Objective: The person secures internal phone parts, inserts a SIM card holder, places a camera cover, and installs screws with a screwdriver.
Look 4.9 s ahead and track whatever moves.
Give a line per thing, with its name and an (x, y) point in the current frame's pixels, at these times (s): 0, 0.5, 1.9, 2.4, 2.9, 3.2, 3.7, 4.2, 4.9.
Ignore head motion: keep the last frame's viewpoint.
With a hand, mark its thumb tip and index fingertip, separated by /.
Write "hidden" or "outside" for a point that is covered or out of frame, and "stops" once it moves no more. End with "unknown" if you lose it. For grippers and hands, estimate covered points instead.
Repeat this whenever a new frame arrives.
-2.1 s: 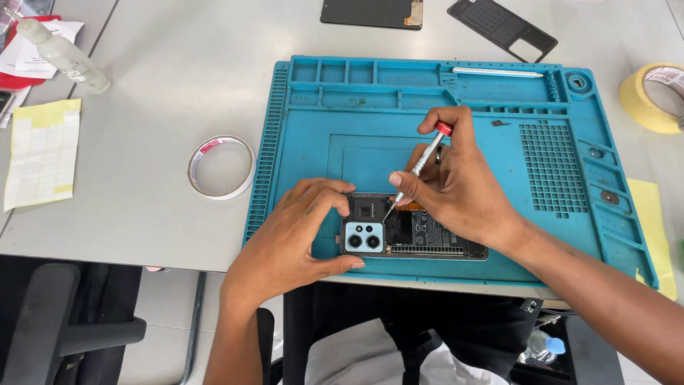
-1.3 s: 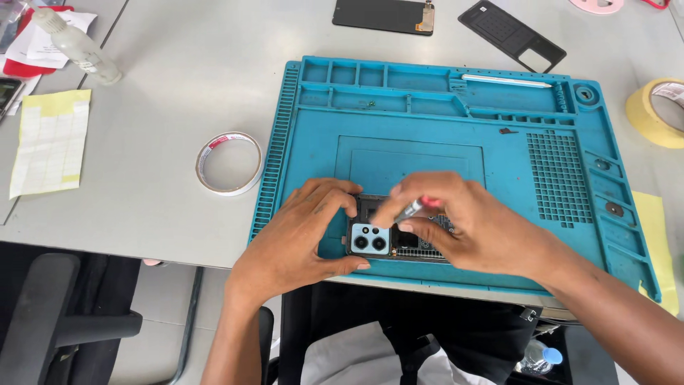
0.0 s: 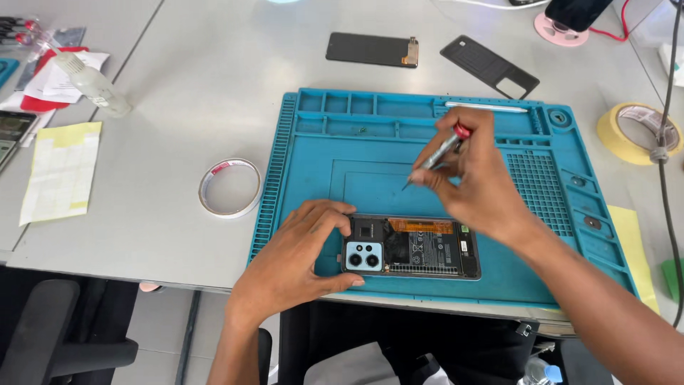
silver precision screwdriver with red cap: (438, 155) (420, 173) (407, 194) (394, 198) (392, 204) (395, 197) (401, 100) (389, 98) (393, 180)
left hand: (363, 284)/(342, 246) (362, 284)/(342, 244) (360, 286)/(342, 244) (361, 285)/(342, 245) (363, 284)/(344, 244) (363, 283)/(344, 243) (362, 286)/(341, 245) (362, 286)/(341, 246) (362, 285)/(349, 224)
right hand: (411, 185)/(436, 136) (393, 194)/(423, 145) (391, 212)/(406, 171) (385, 219)/(381, 180) (386, 223)/(380, 186) (387, 216)/(387, 183) (388, 121)/(393, 77) (381, 117)/(384, 73) (381, 193)/(405, 153)

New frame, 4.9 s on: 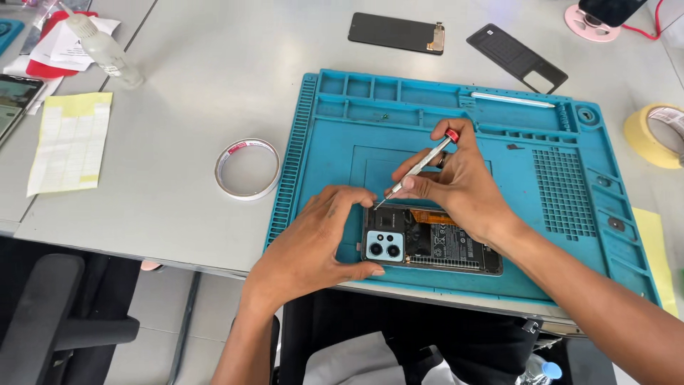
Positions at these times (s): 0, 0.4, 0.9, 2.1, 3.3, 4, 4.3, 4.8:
silver precision screwdriver with red cap: (418, 168) (416, 166) (419, 166) (379, 177) (432, 96) (431, 109) (440, 102) (438, 107)
left hand: (381, 273)/(371, 211) (382, 273)/(371, 209) (382, 273)/(371, 210) (381, 273)/(350, 209) (386, 273)/(371, 230) (386, 272)/(370, 228) stops
right hand: (405, 181)/(432, 140) (403, 179)/(430, 144) (401, 181)/(434, 143) (373, 198)/(371, 156) (427, 100)/(452, 85) (412, 131)/(416, 114) (417, 130)/(425, 113) (410, 141)/(424, 107)

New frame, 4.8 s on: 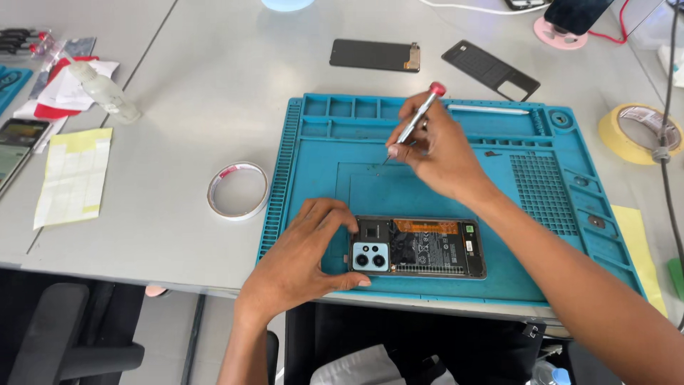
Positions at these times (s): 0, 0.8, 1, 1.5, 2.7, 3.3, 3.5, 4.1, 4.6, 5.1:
silver precision screwdriver with red cap: (413, 123) (381, 179) (380, 181) (384, 180) (382, 184) (379, 187) (369, 199) (370, 197) (369, 197) (395, 151)
left hand: (372, 282)/(354, 236) (368, 284)/(347, 218) (369, 282)/(347, 216) (371, 281)/(348, 217) (369, 281)/(346, 219) (369, 282)/(346, 219) (367, 283)/(342, 221) (367, 281)/(334, 225) (367, 281)/(336, 227) (371, 282)/(353, 238)
right hand: (390, 155)/(399, 123) (357, 214)/(376, 143) (357, 212)/(376, 149) (358, 206)/(380, 150) (358, 209)/(379, 154) (359, 213)/(374, 157) (360, 220)/(361, 170) (359, 217)/(359, 177) (360, 220)/(360, 183) (376, 181)/(390, 131)

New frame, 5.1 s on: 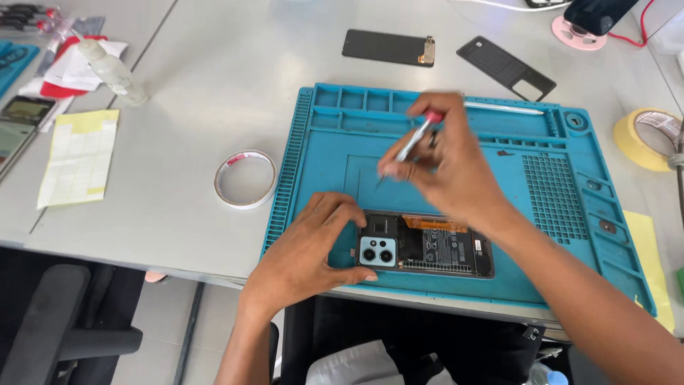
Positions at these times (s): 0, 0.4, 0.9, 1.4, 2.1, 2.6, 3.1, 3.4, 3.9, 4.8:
silver precision screwdriver with red cap: (409, 145) (412, 127) (414, 144) (394, 179) (547, 185) (538, 190) (539, 188) (543, 190) (517, 200) (517, 196)
left hand: (378, 278)/(361, 232) (377, 279)/(361, 236) (378, 271)/(362, 205) (377, 283)/(354, 220) (422, 263)/(422, 198) (480, 215)/(478, 214) (475, 221)/(476, 212) (474, 221)/(476, 212) (471, 222)/(469, 213) (469, 221)/(467, 211)
right hand: (388, 175)/(405, 125) (396, 142)/(417, 104) (391, 160)/(423, 114) (378, 196)/(397, 145) (528, 193)/(570, 157) (521, 199)/(564, 169) (519, 198)/(566, 169) (515, 201)/(568, 173) (495, 217)/(522, 184) (501, 208)/(522, 175)

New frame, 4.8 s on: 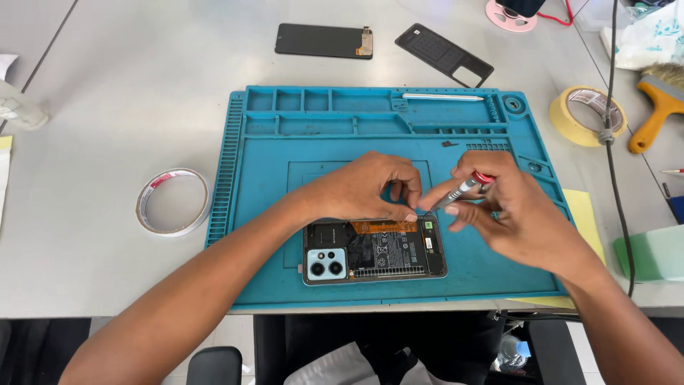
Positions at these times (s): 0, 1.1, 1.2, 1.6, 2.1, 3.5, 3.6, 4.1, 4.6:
silver precision screwdriver with red cap: (455, 194) (450, 192) (449, 192) (443, 197) (447, 194) (474, 178) (470, 180) stops
right hand: (443, 207)/(457, 172) (431, 208)/(445, 171) (424, 214)/(450, 182) (427, 217)/(445, 182) (424, 215)/(448, 181) (442, 192)/(487, 151) (441, 193)/(483, 152) (442, 192)/(488, 153) (449, 194)/(483, 157)

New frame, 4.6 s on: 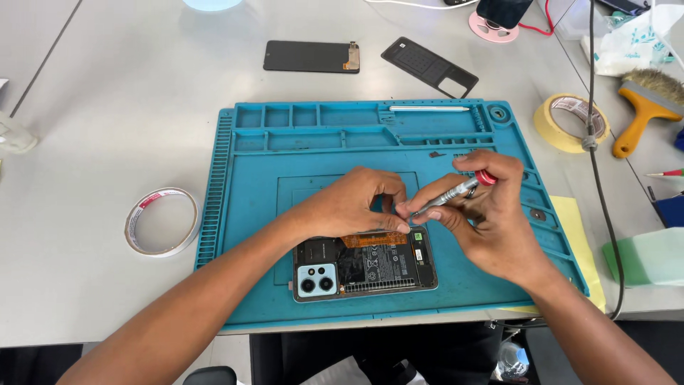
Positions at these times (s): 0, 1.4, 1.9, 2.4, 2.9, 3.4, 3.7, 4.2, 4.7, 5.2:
silver precision screwdriver with red cap: (451, 195) (456, 209) (454, 204) (320, 155) (398, 147) (467, 209) (464, 205) (461, 204) (459, 210) (457, 210)
left hand: (412, 233)/(409, 217) (385, 172)/(388, 159) (305, 75)/(299, 75) (293, 70)/(288, 74) (319, 95)/(315, 95) (410, 247)/(398, 237) (407, 246)/(396, 236) (406, 245)/(395, 235) (405, 247)/(396, 237) (406, 248)/(400, 239)
right hand: (432, 206)/(462, 170) (435, 235)/(455, 191) (434, 221)/(453, 185) (320, 177)/(313, 132) (383, 171)/(400, 118) (442, 224)/(482, 182) (435, 222)/(476, 181) (435, 220)/(474, 180) (436, 222)/(474, 186) (436, 222)/(476, 187)

